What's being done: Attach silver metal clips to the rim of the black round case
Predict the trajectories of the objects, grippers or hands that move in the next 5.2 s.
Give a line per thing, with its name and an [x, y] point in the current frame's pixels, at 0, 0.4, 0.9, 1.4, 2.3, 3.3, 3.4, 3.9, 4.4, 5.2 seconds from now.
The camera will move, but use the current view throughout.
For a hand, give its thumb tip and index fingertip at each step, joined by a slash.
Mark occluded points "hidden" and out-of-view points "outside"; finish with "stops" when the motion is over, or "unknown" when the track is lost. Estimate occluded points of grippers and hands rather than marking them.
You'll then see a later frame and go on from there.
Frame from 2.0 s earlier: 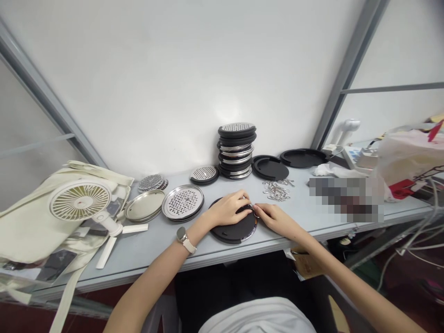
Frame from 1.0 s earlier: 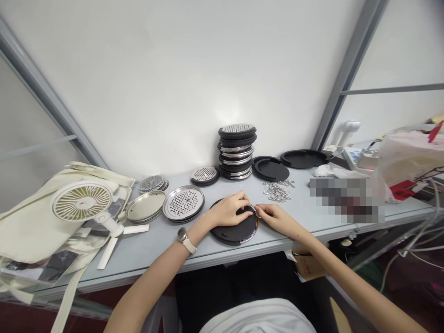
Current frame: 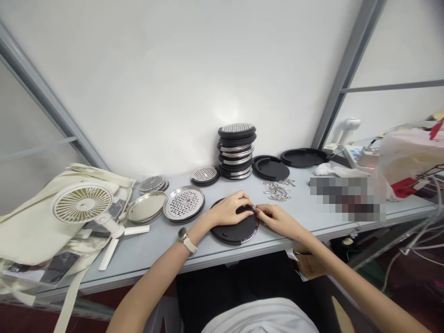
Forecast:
right hand: [255, 210]/[259, 222] [255, 209]/[263, 220] [254, 208]/[258, 221] [255, 209]/[261, 220] [255, 209]/[264, 219] stops

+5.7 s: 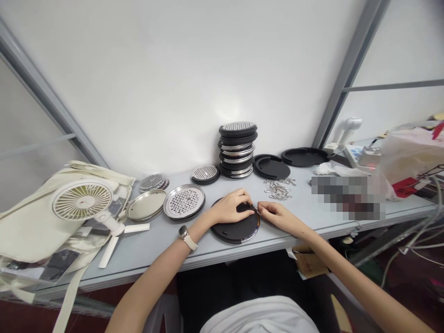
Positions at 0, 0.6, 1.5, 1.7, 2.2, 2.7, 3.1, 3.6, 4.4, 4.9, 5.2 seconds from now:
right hand: [257, 209]/[268, 217] [254, 209]/[267, 217] [254, 208]/[261, 219] [254, 206]/[258, 218] [252, 204]/[257, 219] [256, 208]/[259, 219] [255, 209]/[261, 220] [257, 208]/[258, 212] stops

